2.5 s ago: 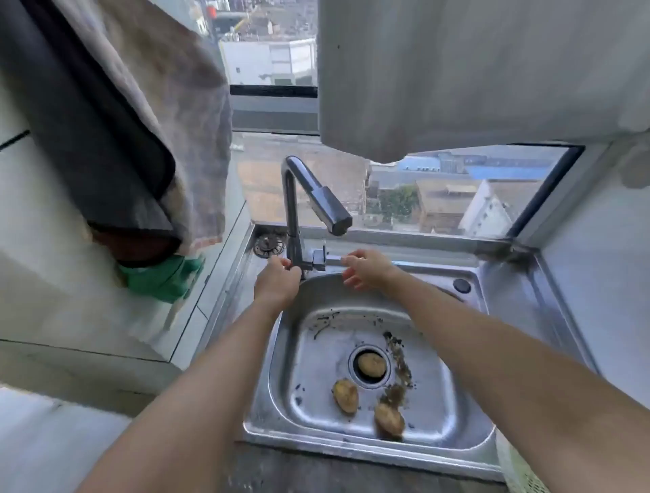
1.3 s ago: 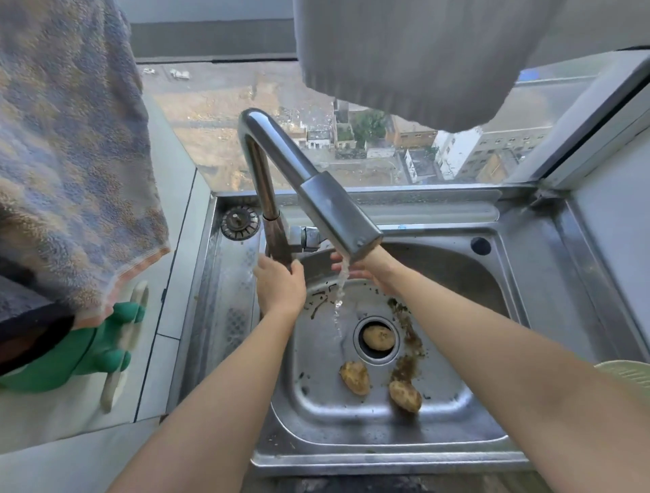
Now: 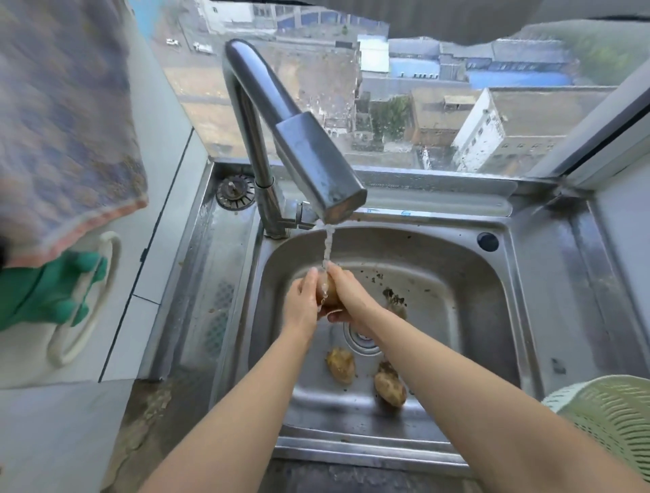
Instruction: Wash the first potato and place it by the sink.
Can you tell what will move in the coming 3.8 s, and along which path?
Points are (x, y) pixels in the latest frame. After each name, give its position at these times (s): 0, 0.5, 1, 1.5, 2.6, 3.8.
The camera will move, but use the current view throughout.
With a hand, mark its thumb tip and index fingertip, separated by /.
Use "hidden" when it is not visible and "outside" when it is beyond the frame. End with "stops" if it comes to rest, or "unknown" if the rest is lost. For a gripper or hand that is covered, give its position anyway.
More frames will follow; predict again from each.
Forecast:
left hand: (313, 268)/(324, 282) (308, 262)/(327, 296) (298, 279)/(322, 310) (305, 267)/(321, 292) (309, 272)/(319, 272) (305, 278)/(314, 280)
right hand: (323, 264)/(319, 288) (323, 263)/(325, 281) (306, 280)/(313, 285) (329, 259)/(322, 285) (326, 263)/(313, 263) (317, 270)/(310, 275)

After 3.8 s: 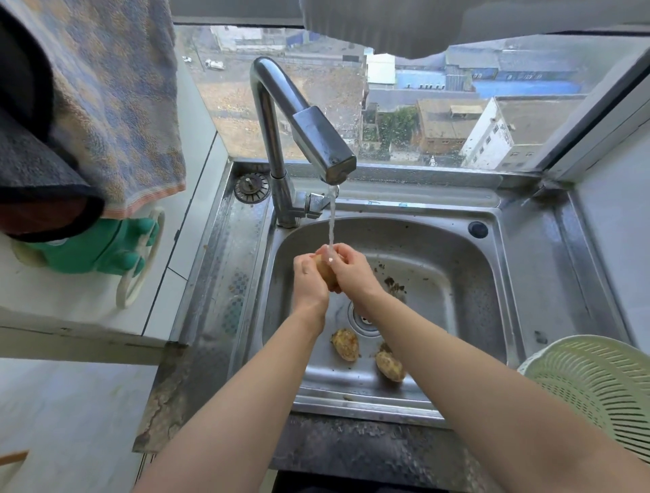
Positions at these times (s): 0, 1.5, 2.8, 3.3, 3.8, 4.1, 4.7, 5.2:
round yellow potato: (325, 269) (336, 267) (330, 266) (326, 261) (335, 261) (336, 256) (335, 252) (331, 249)
left hand: (313, 256)/(320, 259) (321, 252)/(323, 255) (314, 253)/(321, 254) (305, 247)/(310, 248) (320, 244)/(324, 248) (319, 232)/(342, 273) (306, 244)/(336, 272) (343, 235)/(342, 237)
right hand: (323, 249)/(317, 254) (339, 247)/(325, 262) (337, 247)/(327, 250) (328, 253)/(320, 244) (339, 233)/(333, 247) (345, 232)/(325, 242) (354, 228)/(338, 232) (354, 230)/(332, 257)

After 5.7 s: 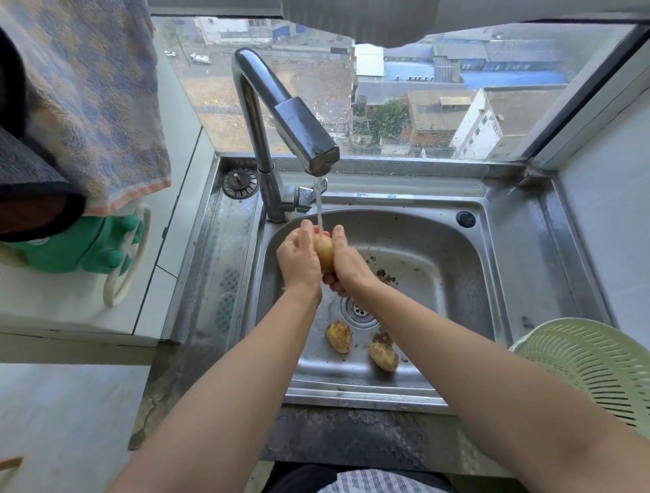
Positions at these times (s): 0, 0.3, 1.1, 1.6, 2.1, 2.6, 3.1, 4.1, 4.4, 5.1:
left hand: (311, 221)/(322, 231) (337, 236)/(332, 223) (327, 240)/(331, 241) (329, 239)/(339, 238) (317, 235)/(327, 230) (310, 226)/(313, 230) (318, 229)/(314, 234) (291, 227)/(313, 228) (318, 220)/(325, 224) (311, 220)/(319, 248)
right hand: (338, 224)/(318, 266) (348, 223)/(328, 255) (341, 219)/(328, 254) (344, 222)/(330, 257) (327, 239)/(310, 246) (318, 228)/(316, 238) (329, 215)/(323, 235) (307, 217)/(309, 246) (342, 225)/(325, 258) (323, 216)/(322, 248)

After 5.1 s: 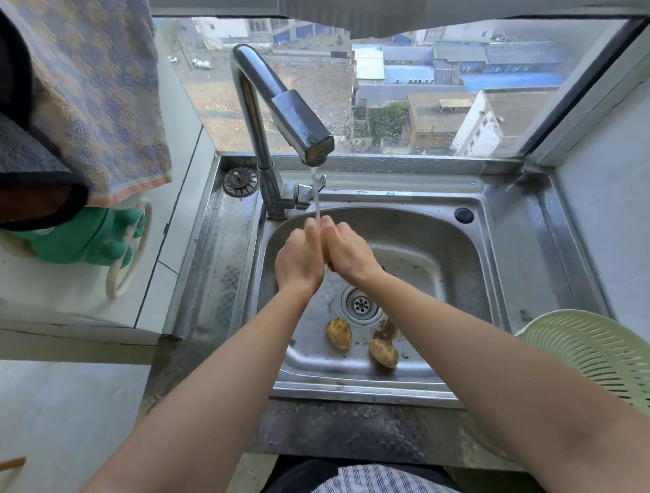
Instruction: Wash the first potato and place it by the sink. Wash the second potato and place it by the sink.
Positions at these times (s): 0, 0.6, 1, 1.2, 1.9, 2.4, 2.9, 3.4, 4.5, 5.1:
round yellow potato: (324, 245) (314, 243) (314, 241) (306, 238) (243, 289) (221, 307) stops
oval yellow-brown potato: (339, 333) (339, 333) (339, 333) (339, 333) (339, 333) (339, 333) (334, 332) (318, 274) (313, 254) (323, 259)
left hand: (310, 215)/(318, 243) (282, 224)/(298, 241) (287, 225)/(305, 245) (277, 228)/(308, 249) (261, 283)/(227, 288) (259, 290)/(259, 279) (317, 302)/(320, 311) (310, 258)/(331, 281) (291, 246)/(305, 259) (310, 244)/(321, 254)
right hand: (322, 211)/(321, 243) (313, 218)/(315, 242) (322, 215)/(311, 229) (290, 228)/(295, 223) (298, 253)/(285, 259) (317, 277)/(309, 285) (337, 342)/(328, 319) (313, 254)/(318, 270) (323, 243)/(310, 236) (321, 236)/(325, 248)

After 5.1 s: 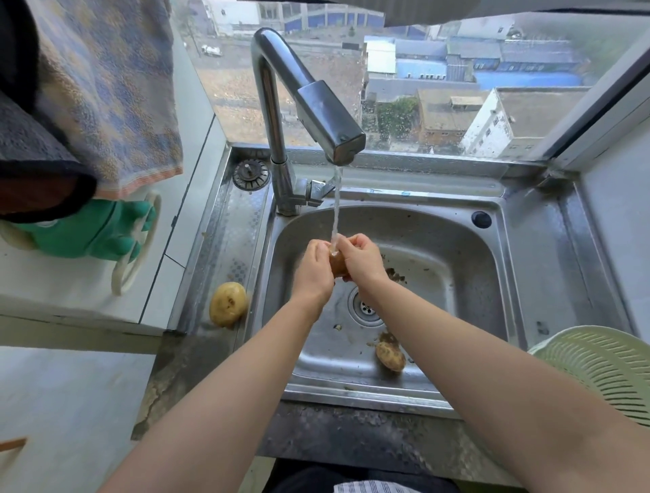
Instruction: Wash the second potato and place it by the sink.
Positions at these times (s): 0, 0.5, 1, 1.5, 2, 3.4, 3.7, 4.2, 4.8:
oval yellow-brown potato: (336, 260) (334, 260) (326, 257) (329, 251) (330, 255) (334, 246) (335, 247) (336, 250) (345, 246)
left hand: (322, 243)/(334, 254) (314, 238)/(324, 251) (303, 241)/(319, 263) (310, 237)/(331, 257) (305, 239)/(326, 261) (298, 238)/(312, 254) (335, 224)/(331, 243) (303, 227)/(317, 236) (323, 230)/(330, 243)
right hand: (334, 235)/(337, 248) (328, 239)/(324, 249) (329, 232)/(324, 257) (326, 235)/(326, 250) (328, 240)/(325, 239) (328, 231)/(332, 250) (355, 224)/(338, 261) (353, 228)/(335, 244) (366, 222)/(351, 241)

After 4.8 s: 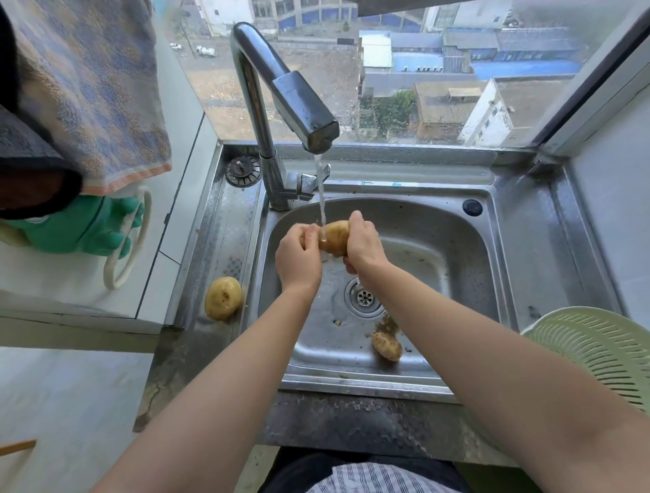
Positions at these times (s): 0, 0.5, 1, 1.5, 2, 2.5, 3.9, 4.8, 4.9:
oval yellow-brown potato: (334, 237) (334, 233) (328, 230) (324, 237) (326, 239) (332, 235) (323, 243) (321, 238) (316, 239)
left hand: (312, 222)/(320, 235) (340, 222)/(338, 221) (306, 215)/(317, 222) (308, 221)/(318, 227) (308, 221)/(318, 232) (329, 219)/(328, 232) (305, 215)/(314, 234) (295, 225)/(304, 240) (286, 228)/(299, 243)
right hand: (355, 212)/(342, 232) (357, 215)/(341, 249) (339, 209)/(322, 245) (326, 217)/(324, 235) (325, 213)/(322, 237) (335, 212)/(326, 228) (322, 215)/(321, 255) (319, 221)/(316, 229) (310, 235)/(308, 231)

